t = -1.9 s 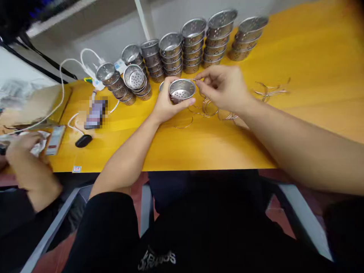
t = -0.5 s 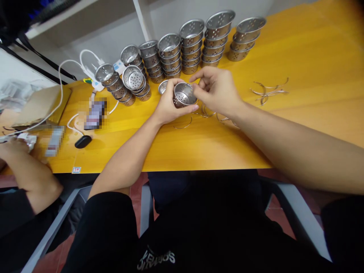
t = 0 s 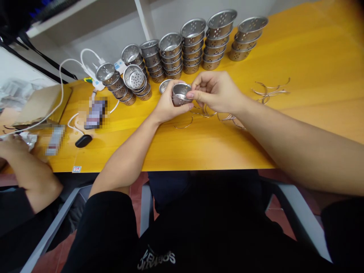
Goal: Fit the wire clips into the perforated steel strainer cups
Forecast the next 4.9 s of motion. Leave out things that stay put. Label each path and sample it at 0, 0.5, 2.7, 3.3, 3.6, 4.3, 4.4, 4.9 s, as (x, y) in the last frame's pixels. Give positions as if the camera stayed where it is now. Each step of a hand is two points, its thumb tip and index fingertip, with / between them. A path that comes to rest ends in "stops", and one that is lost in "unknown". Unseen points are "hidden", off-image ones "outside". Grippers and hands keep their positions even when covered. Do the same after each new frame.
perforated steel strainer cup: (181, 94) (181, 94) hidden (175, 81) (178, 85) stops
perforated steel strainer cup: (164, 86) (164, 86) (164, 86) (177, 104) (182, 100) (181, 99) (180, 99) (178, 96)
right hand: (185, 102)/(192, 94) (180, 103)/(191, 95) (187, 93)/(188, 84) (181, 111)/(181, 107) (183, 104)/(188, 90) (184, 103)/(185, 84) (189, 93)/(191, 78) (239, 57)/(252, 24)

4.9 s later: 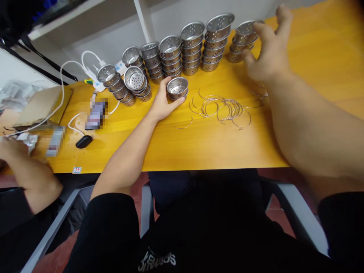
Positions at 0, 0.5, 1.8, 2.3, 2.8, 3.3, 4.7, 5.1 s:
perforated steel strainer cup: (177, 88) (178, 88) (178, 88) (178, 88) (178, 88) (172, 82) (169, 80) (169, 80)
perforated steel strainer cup: (247, 31) (260, 29) (254, 41) (256, 42) (256, 39) (248, 29) (184, 93) (184, 93)
perforated steel strainer cup: (241, 46) (245, 44) (246, 51) (247, 51) (247, 50) (238, 48) (218, 74) (220, 70)
perforated steel strainer cup: (235, 56) (236, 56) (238, 65) (239, 65) (245, 60) stops
left hand: (183, 103)/(172, 77) (183, 102)/(174, 76) (181, 102)/(172, 77) (181, 103)/(172, 78) (181, 103)/(171, 77) (174, 90)/(168, 72) (189, 106)/(183, 80) (188, 106)/(183, 79)
right hand: (237, 59)/(250, 26) (234, 54)/(248, 46) (237, 60)/(248, 40) (236, 65)/(252, 38) (236, 61)/(251, 44) (225, 58)/(235, 44) (216, 86)/(222, 80) (214, 101)/(220, 97)

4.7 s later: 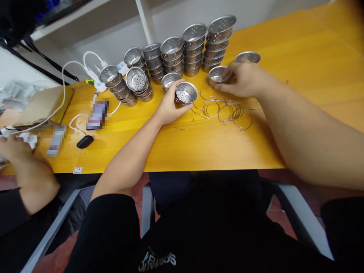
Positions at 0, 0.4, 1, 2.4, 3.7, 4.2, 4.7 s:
perforated steel strainer cup: (185, 94) (185, 94) (186, 95) (191, 99) (199, 107) (187, 95) (187, 95)
perforated steel strainer cup: (219, 76) (224, 70) stops
curved wire clip: hidden hidden (211, 105) (197, 81) (200, 82) (194, 85) (193, 89)
left hand: (190, 107)/(184, 81) (189, 107)/(183, 80) (189, 109)/(184, 82) (192, 118)/(193, 90) (199, 126)/(205, 96) (190, 110)/(187, 82) (193, 111)/(186, 83)
right hand: (216, 87)/(222, 81) (214, 102)/(221, 98) (218, 106)/(219, 105) (193, 88)/(200, 83) (192, 79)/(199, 82) (191, 86)/(195, 88) (189, 92)/(192, 91)

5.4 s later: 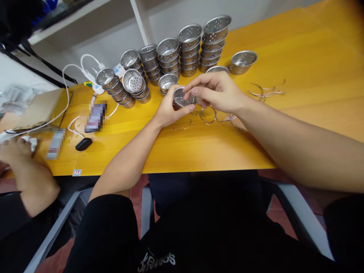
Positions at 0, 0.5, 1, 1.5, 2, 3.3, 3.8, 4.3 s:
perforated steel strainer cup: (184, 98) (182, 97) (182, 97) (180, 92) (179, 92) (179, 95) (178, 97) (179, 93)
left hand: (189, 112)/(185, 91) (190, 111)/(185, 89) (191, 109)/(185, 89) (187, 104)/(177, 79) (185, 104)/(176, 80) (186, 108)/(178, 83) (183, 111)/(179, 85) (184, 108)/(177, 77)
right hand: (184, 94)/(186, 94) (185, 102)/(192, 97) (181, 106)/(190, 98) (184, 101)/(185, 97) (183, 108)/(185, 97) (187, 105)/(181, 100) (187, 107)/(181, 105) (185, 109)/(177, 97)

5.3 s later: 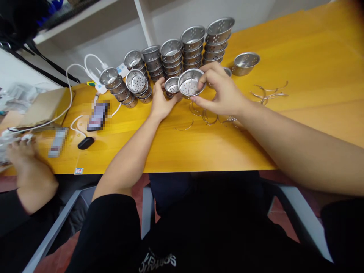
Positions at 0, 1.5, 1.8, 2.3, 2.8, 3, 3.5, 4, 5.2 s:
perforated steel strainer cup: (172, 86) (185, 96) (185, 96) hidden hidden hidden hidden hidden hidden
perforated steel strainer cup: (172, 95) (183, 101) (183, 101) hidden hidden hidden hidden hidden hidden
perforated steel strainer cup: (192, 83) (189, 86) (189, 86) (177, 77) (172, 78) stops
perforated steel strainer cup: (227, 72) (227, 72) (227, 72) (218, 77) (213, 74) (212, 75) (194, 93) (192, 97) (192, 97)
left hand: (180, 95)/(164, 78) (189, 108)/(185, 89) (190, 107)/(184, 88) (173, 88)/(161, 71) (195, 114)/(198, 103) (190, 110)/(192, 99) (195, 109)/(191, 84) (195, 109)/(190, 88) (196, 110)/(190, 89)
right hand: (187, 104)/(185, 84) (191, 100)/(185, 84) (189, 100)/(184, 76) (219, 81)/(219, 68) (215, 82)/(215, 79) (212, 83)/(211, 81) (196, 99)/(197, 100) (205, 98)/(210, 92) (208, 100)/(213, 94)

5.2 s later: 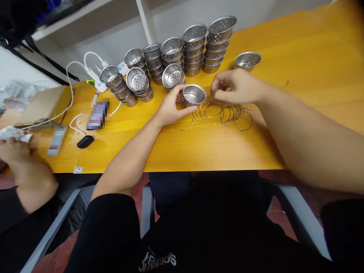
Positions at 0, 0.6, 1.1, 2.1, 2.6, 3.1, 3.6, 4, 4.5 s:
perforated steel strainer cup: (193, 96) (190, 96) (195, 101) (190, 104) (188, 98) (188, 98) (189, 99) (189, 99) (186, 99)
curved wire clip: (212, 99) (206, 81) (204, 80) (206, 83) (202, 82) (196, 89) (192, 96) (190, 98) (188, 97)
left hand: (196, 109)/(191, 88) (192, 114)/(188, 85) (197, 118)/(195, 94) (198, 122)/(195, 93) (197, 110)/(189, 86) (197, 110)/(190, 88) (202, 111)/(190, 87) (202, 111)/(192, 89) (198, 106)/(191, 94)
right hand: (209, 99)/(214, 93) (211, 78)/(215, 78) (202, 83)/(209, 82) (200, 95)/(207, 86) (199, 89)/(202, 86) (189, 93)/(197, 94) (189, 96)/(193, 91) (188, 97)/(191, 95) (190, 100)/(193, 99)

